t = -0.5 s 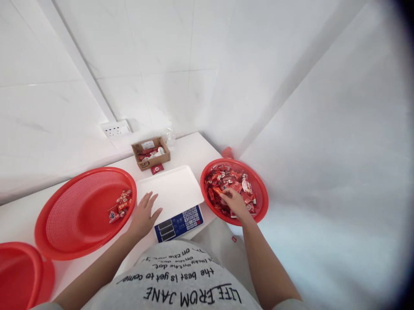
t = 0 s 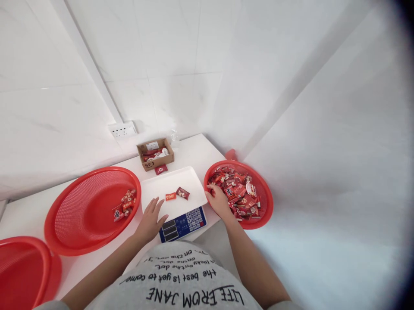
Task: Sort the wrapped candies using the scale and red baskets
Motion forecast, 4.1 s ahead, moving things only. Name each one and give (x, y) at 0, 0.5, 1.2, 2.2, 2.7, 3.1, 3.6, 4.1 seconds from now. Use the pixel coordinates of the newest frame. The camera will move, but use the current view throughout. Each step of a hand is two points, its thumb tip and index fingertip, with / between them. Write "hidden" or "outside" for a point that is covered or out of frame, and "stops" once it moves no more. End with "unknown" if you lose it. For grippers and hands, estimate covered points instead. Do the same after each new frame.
dark red candy packet: (183, 193) (183, 193) (183, 193) (183, 193) (183, 193) (172, 191) (165, 192) (165, 192)
red and yellow candy packet: hidden (218, 197) (184, 204) (184, 204) (184, 204) (179, 208) stops
right hand: (206, 192)/(205, 186) (224, 195)/(224, 186) (210, 195)/(212, 189) (195, 196)/(196, 186) (211, 208)/(211, 197) (211, 209)/(211, 197) (212, 188)/(212, 184) (210, 189)/(210, 183)

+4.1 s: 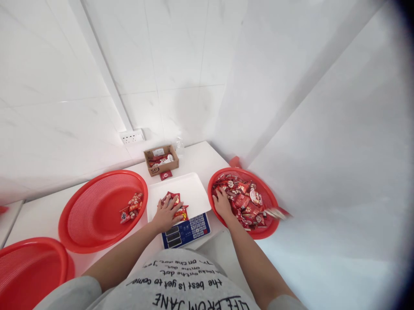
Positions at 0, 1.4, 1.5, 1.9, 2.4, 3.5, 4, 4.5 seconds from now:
red plastic basket: (103, 211) (103, 211) (103, 211) (103, 211) (103, 211) (85, 199) (2, 225) (2, 225)
red plastic basket: (30, 276) (30, 276) (30, 276) (30, 276) (30, 276) (30, 276) (30, 276) (45, 283)
small orange candy: hidden (216, 185) (212, 183) (177, 194) stops
right hand: (215, 195)/(215, 189) (219, 191)/(216, 186) (217, 191)/(214, 185) (210, 212)/(212, 202) (215, 213)/(216, 203) stops

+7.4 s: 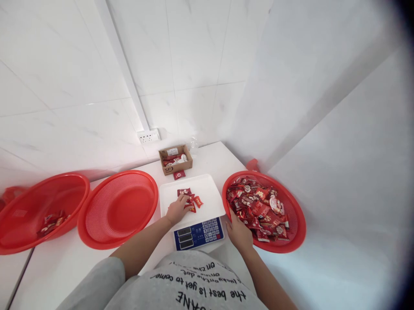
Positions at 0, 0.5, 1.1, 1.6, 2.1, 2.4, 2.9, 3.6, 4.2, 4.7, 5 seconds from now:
dark red candy packet: (184, 192) (184, 192) (188, 187) (198, 201) hidden hidden hidden hidden (141, 208) stops
red and yellow candy packet: (191, 208) (147, 197) (141, 218) stops
red candy with gold emblem: (190, 200) (146, 189) (144, 200) stops
small orange candy: (197, 201) (197, 201) (197, 201) (197, 201) (197, 201) (218, 205) (186, 187) (125, 225) stops
large red and gold candy packet: hidden hidden hidden hidden hidden hidden hidden hidden (257, 210) (196, 220) (181, 215)
left hand: (192, 206)/(191, 199) (147, 196)/(144, 191) (193, 199)/(187, 185) (200, 207)/(198, 205) (206, 205)/(204, 203) (215, 210)/(214, 201) (183, 192)/(182, 187) (158, 203)/(154, 194) (179, 210)/(177, 199) (196, 214)/(198, 217) (180, 209)/(181, 214)
right hand: (229, 222)/(231, 208) (229, 221)/(230, 209) (230, 221)/(230, 208) (230, 221)/(230, 208) (230, 222)/(230, 208) (230, 222)/(230, 208) (228, 221)/(229, 208) (229, 207)/(232, 201) (246, 206)/(246, 199) (212, 220)/(209, 211) (239, 216)/(235, 213)

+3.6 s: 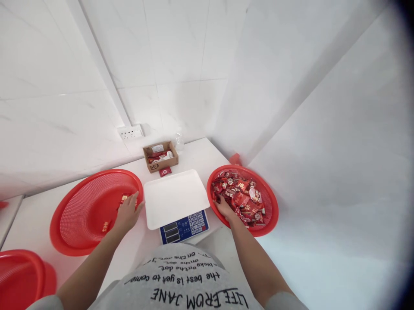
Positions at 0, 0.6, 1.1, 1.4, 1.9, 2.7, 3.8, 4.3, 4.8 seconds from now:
large red and gold candy packet: hidden (236, 201) (179, 214) (164, 211) (170, 200) stops
left hand: (142, 201)/(137, 193) (163, 207)/(161, 195) (180, 208)/(182, 211) (164, 206)/(165, 210) (170, 208)/(159, 202) (171, 210)/(166, 203) (167, 209)/(164, 202) stops
right hand: (213, 200)/(216, 194) (228, 197)/(228, 192) (196, 213)/(193, 205) (221, 208)/(218, 205) (218, 209)/(221, 202) (216, 207)/(217, 205) (197, 192)/(197, 184) (220, 206)/(218, 204) (220, 215)/(220, 216)

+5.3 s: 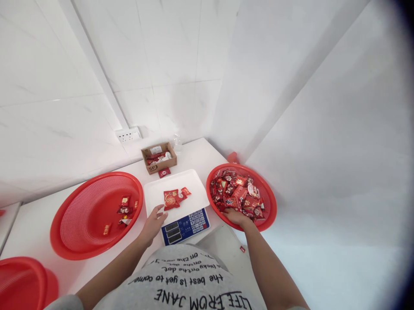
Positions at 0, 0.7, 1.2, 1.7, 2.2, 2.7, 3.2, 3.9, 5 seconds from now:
red plastic basket: (19, 285) (19, 285) (19, 285) (19, 285) (19, 285) (19, 285) (19, 285) (19, 285) outside
red plastic basket: (97, 215) (97, 215) (97, 215) (97, 215) (97, 215) (97, 215) (97, 215) (97, 215) (84, 258)
large red and gold candy packet: (171, 199) (171, 199) (171, 199) (171, 199) (170, 192) (169, 194) (161, 198) (156, 204) (156, 204)
red candy packet with white label: hidden (226, 209) (200, 195) (177, 208) stops
left hand: (169, 212)/(165, 205) (167, 213)/(163, 206) (166, 213)/(164, 205) (177, 211)/(175, 198) (188, 203)/(186, 190) (193, 205)/(192, 193) (182, 205)/(183, 199) (78, 233)/(41, 237) (56, 235)/(62, 223)
right hand: (220, 212)/(220, 212) (222, 215)/(218, 207) (213, 197)/(210, 187) (212, 207)/(213, 198) stops

